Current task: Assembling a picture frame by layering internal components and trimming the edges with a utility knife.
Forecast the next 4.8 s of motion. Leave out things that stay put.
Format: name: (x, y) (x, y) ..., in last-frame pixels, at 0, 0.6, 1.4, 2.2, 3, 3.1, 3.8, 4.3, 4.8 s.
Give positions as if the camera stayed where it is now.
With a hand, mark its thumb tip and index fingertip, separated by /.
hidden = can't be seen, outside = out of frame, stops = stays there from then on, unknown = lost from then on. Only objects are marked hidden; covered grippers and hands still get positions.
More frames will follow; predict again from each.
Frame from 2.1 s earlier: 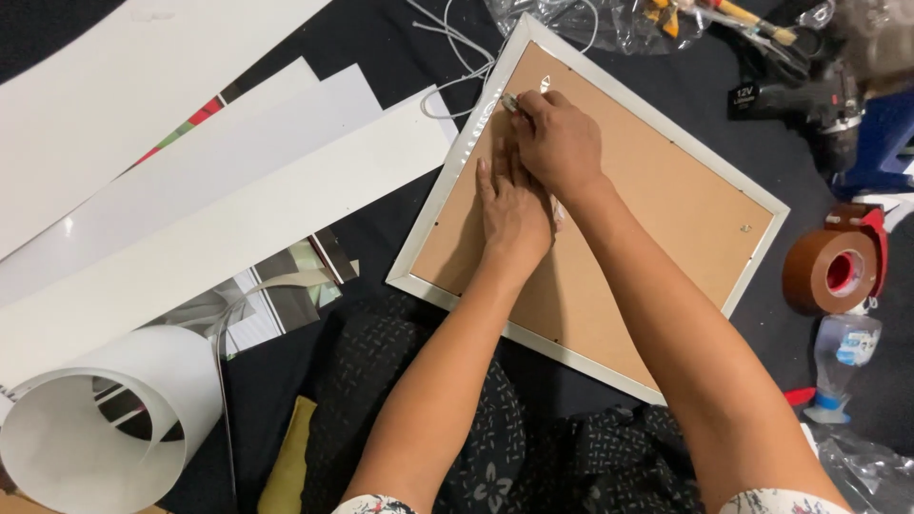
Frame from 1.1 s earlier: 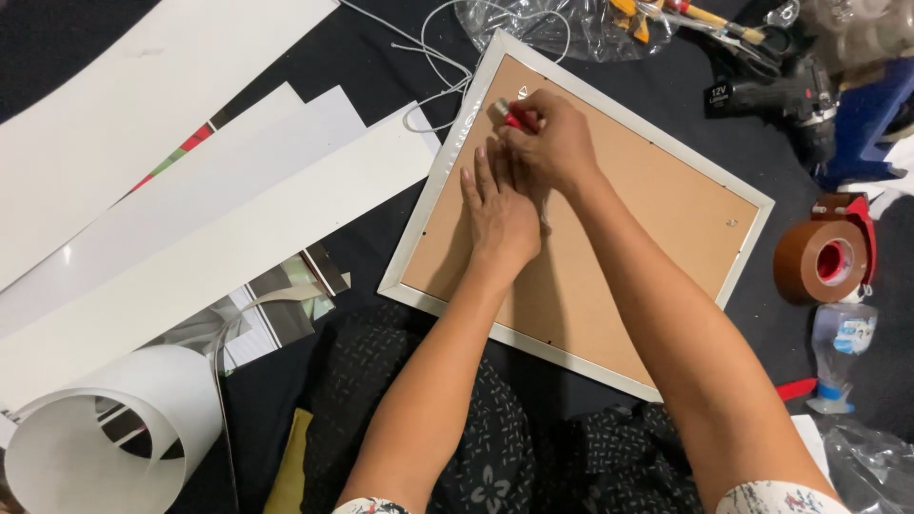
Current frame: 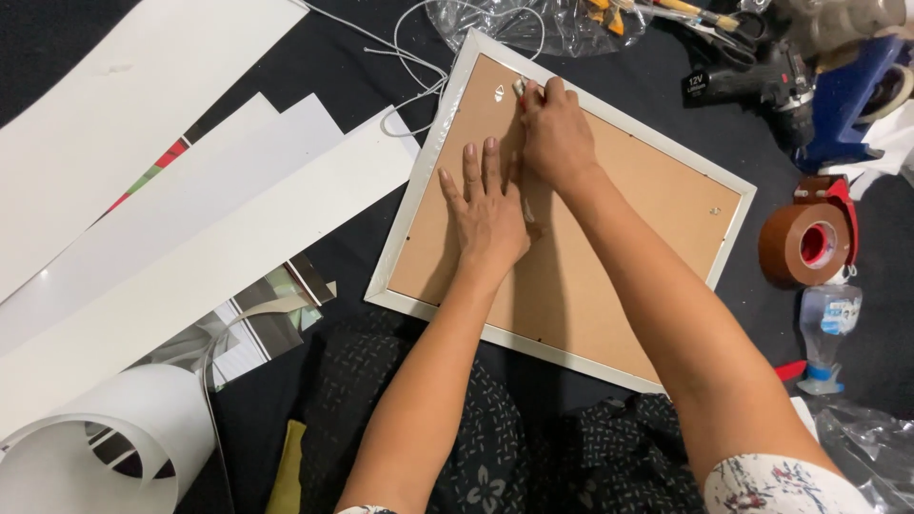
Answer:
red utility knife: (524, 100) (651, 340) (576, 353) (661, 379) (683, 382) (684, 383) (676, 382) (666, 373) (665, 372)
left hand: (537, 222)/(513, 156) (551, 253)/(523, 170) (556, 342)/(546, 220) (648, 368)/(630, 273) (653, 370)/(633, 274) (654, 371)/(633, 276) (582, 367)/(600, 300) (566, 384)/(602, 318) unknown
right hand: (527, 117)/(532, 89) (628, 331)/(635, 310) (567, 354)/(573, 350) (654, 380)/(654, 372) (653, 374)/(645, 365) (658, 380)/(642, 366) (688, 362)/(684, 349) (671, 354)/(671, 343) (671, 354)/(673, 344)

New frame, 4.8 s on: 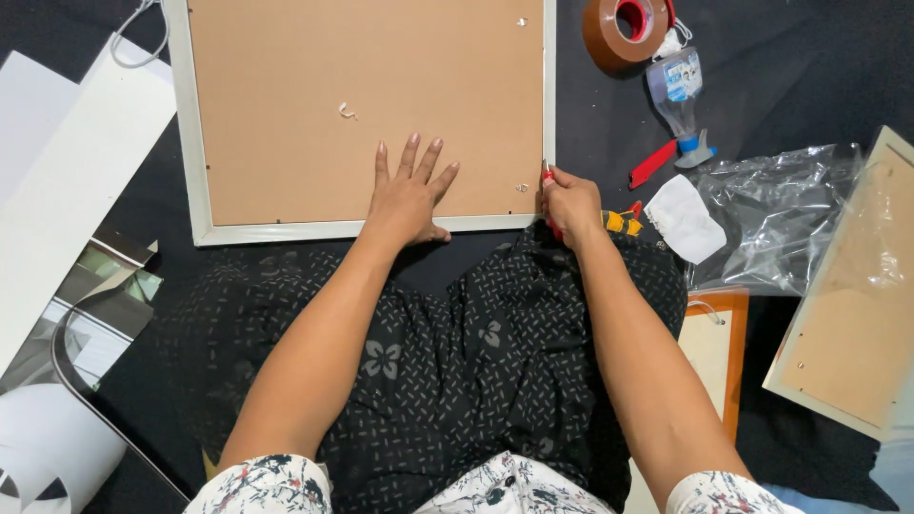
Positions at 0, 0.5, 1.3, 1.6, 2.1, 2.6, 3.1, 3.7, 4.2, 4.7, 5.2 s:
red utility knife: (550, 198) (535, 184) (538, 183) (535, 189) (560, 107) (548, 74) (544, 71) (536, 64) (541, 6) outside (516, 2)
right hand: (546, 179)/(548, 170) (532, 186)/(541, 168) (533, 185)/(545, 166) (531, 185)/(543, 168) (559, 95)/(568, 80) (548, 75)/(554, 56) (540, 74)/(553, 55) (529, 74)/(537, 58) (548, 12)/outside (531, 1)/outside (515, 32)/outside

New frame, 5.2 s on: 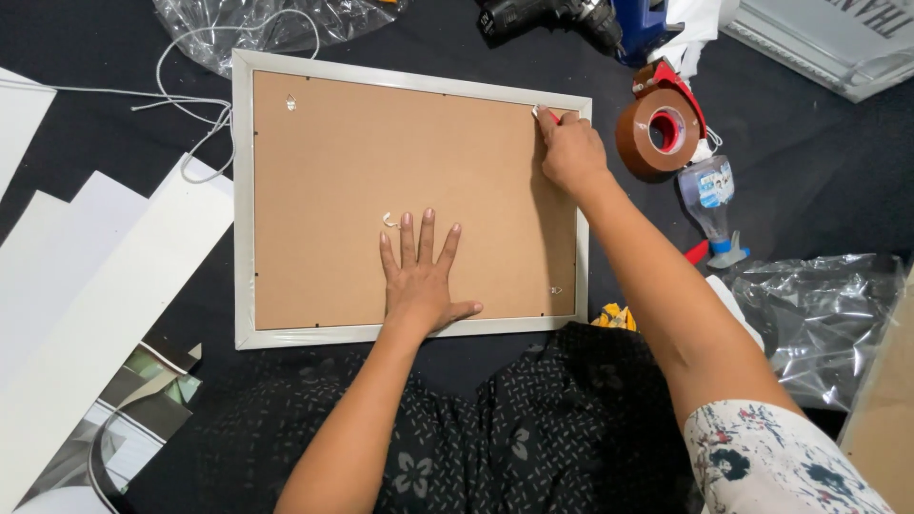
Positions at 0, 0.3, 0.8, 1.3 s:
red utility knife: (551, 119) (535, 110) (472, 97) (468, 103)
left hand: (481, 312)/(455, 228) (475, 271)/(445, 215) (458, 266)/(429, 214) (458, 267)/(430, 213)
right hand: (549, 145)/(542, 114) (553, 133)/(534, 104) (481, 102)/(465, 90) (476, 127)/(459, 101)

